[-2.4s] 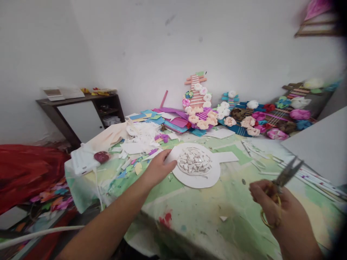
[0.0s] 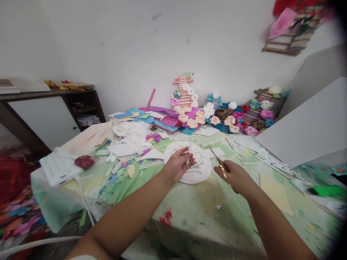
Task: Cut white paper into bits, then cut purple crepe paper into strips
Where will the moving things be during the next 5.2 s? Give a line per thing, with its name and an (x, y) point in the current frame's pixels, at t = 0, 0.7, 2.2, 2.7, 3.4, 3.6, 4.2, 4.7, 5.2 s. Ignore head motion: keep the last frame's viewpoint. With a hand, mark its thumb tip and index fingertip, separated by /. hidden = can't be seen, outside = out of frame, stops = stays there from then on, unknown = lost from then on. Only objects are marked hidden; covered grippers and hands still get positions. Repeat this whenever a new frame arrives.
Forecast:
gold-handled scissors: (221, 164) (199, 169) (211, 166) (217, 162) (207, 169) (208, 170) (207, 170) (208, 170) (210, 169)
small white paper rectangle: (189, 151) (183, 150) (195, 164) (196, 163) (191, 157) (193, 158) stops
left hand: (189, 154)/(188, 149) (178, 147)/(187, 147) (194, 157)/(190, 160) (199, 165)/(191, 157) (192, 157)/(186, 154) (194, 159)/(188, 155) (194, 159)/(187, 154) (194, 160)/(188, 155) (195, 159)/(189, 155)
right hand: (216, 167)/(222, 174) (197, 174)/(204, 177) (205, 168)/(207, 168) (207, 167)/(208, 165) (203, 173)/(210, 181) (203, 173)/(211, 183) (202, 173)/(210, 183) (202, 175)/(212, 184) (205, 172)/(212, 182)

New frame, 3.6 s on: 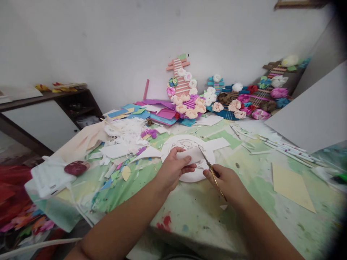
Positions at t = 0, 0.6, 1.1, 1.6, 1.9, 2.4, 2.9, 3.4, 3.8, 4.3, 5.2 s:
gold-handled scissors: (210, 167) (209, 167) (210, 167) (212, 166) (226, 159) (233, 157) (235, 157) (230, 158) (208, 166) stops
small white paper rectangle: (190, 156) (190, 154) (190, 156) (192, 156) (196, 160) (205, 162) (205, 164) (201, 161) (192, 157) (195, 159) (196, 160)
left hand: (191, 157)/(184, 152) (190, 157)/(183, 151) (191, 158)/(185, 152) (192, 157)/(186, 152) (196, 160)/(191, 153) (201, 170)/(205, 167) (200, 178)/(207, 161) (201, 168)/(204, 165) (199, 164)/(197, 161) (202, 168)/(200, 164) (201, 169)/(199, 166)
right hand: (203, 171)/(214, 181) (202, 171)/(213, 180) (203, 173)/(215, 182) (205, 170)/(215, 180) (213, 164)/(210, 164) (215, 164)/(216, 162) (216, 164)/(217, 159) (217, 163)/(212, 164) (202, 171)/(212, 179) (205, 171)/(213, 175) (204, 171)/(213, 177)

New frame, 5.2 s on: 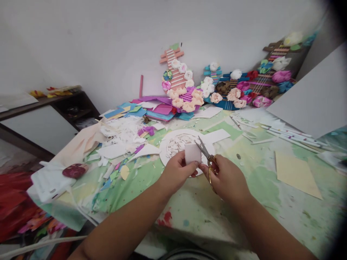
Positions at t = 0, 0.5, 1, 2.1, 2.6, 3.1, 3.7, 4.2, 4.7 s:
gold-handled scissors: (209, 158) (206, 164) (205, 165) (203, 166) (203, 165) (202, 165) (200, 167) (206, 164) (211, 164)
small white paper rectangle: (192, 154) (188, 156) (190, 155) (188, 156) (187, 155) (188, 155) (186, 157) (193, 156) (200, 153)
left hand: (198, 163)/(196, 161) (194, 156)/(193, 152) (196, 160)/(192, 161) (193, 159)/(191, 157) (192, 157)/(190, 156) (193, 157)/(191, 158) (190, 159)/(189, 154) (222, 189)/(215, 171) (226, 190)/(219, 185)
right hand: (203, 165)/(213, 170) (200, 167)/(205, 175) (199, 169)/(201, 178) (197, 172)/(198, 177) (197, 173)/(203, 181) (196, 173)/(202, 181) (196, 172)/(197, 184) (198, 168)/(200, 177) (200, 169)/(200, 177)

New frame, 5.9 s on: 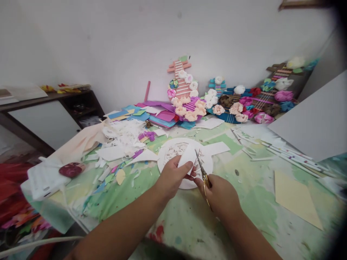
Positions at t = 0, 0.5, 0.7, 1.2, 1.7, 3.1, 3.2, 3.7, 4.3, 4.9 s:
gold-handled scissors: (204, 175) (208, 175) (222, 170) (232, 166) (199, 143) (215, 154) (213, 158) (192, 170) (193, 175) (191, 173)
small white paper rectangle: (188, 158) (177, 151) (193, 167) (195, 175) (171, 149) (191, 159) (190, 171) (171, 155) (176, 158) (177, 159)
left hand: (193, 162)/(194, 163) (181, 155)/(180, 154) (195, 172)/(195, 170) (191, 183)/(196, 177) (169, 146)/(173, 145) (185, 161)/(192, 160) (187, 163)/(193, 170) (174, 151)/(178, 159) (175, 153)/(176, 165) (174, 155)/(177, 163)
right hand: (198, 178)/(208, 191) (199, 180)/(206, 187) (205, 173)/(206, 178) (211, 171)/(213, 177) (194, 150)/(198, 151) (198, 160)/(203, 159) (198, 167)/(201, 163) (184, 176)/(193, 184) (184, 175)/(191, 185) (182, 176)/(187, 186)

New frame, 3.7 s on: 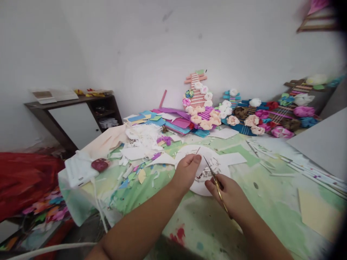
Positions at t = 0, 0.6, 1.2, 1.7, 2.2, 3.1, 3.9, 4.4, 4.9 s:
gold-handled scissors: (214, 177) (214, 182) (212, 180) (214, 182) (217, 176) (242, 166) (210, 148) (217, 175) (219, 170)
small white paper rectangle: (196, 160) (201, 164) (201, 164) (203, 165) (198, 159) (212, 177) (188, 154) (197, 155) (179, 145)
left hand: (200, 157)/(201, 165) (201, 159)/(200, 170) (199, 160)/(200, 169) (200, 161)/(201, 171) (195, 155)/(198, 164) (214, 168)/(216, 178) (187, 149)/(188, 153) (200, 157)/(198, 154) (181, 147)/(177, 148)
right hand: (208, 181)/(214, 191) (206, 181)/(212, 192) (204, 181)/(207, 192) (206, 183)/(205, 187) (210, 180)/(214, 192) (224, 171)/(222, 169) (204, 153)/(209, 156) (210, 180)/(218, 188) (212, 178)/(219, 181)

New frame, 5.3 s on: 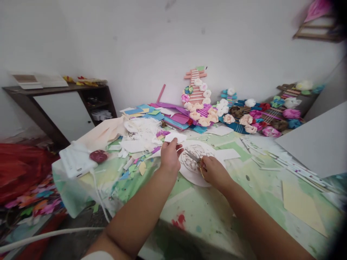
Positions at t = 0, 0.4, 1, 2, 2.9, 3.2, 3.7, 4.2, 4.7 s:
gold-handled scissors: (198, 160) (197, 138) (193, 140) (235, 165) (229, 174) (227, 174) (223, 174) (227, 173) (238, 172)
small white paper rectangle: (176, 137) (173, 137) (175, 139) (216, 143) (216, 153) (215, 153) (208, 153) (202, 156) (208, 161)
left hand: (177, 139)/(174, 141) (174, 138)/(171, 141) (176, 139)/(175, 141) (219, 146)/(212, 143) (222, 159)/(219, 152) (224, 154)/(219, 154) (216, 154)/(211, 155) (205, 158)/(204, 154) (211, 162)/(209, 158)
right hand: (203, 168)/(202, 168) (197, 146)/(199, 145) (194, 144)/(195, 142) (229, 171)/(228, 175) (223, 177)/(230, 189) (221, 177)/(229, 190) (218, 180)/(229, 192) (221, 176)/(227, 186) (231, 175)/(233, 184)

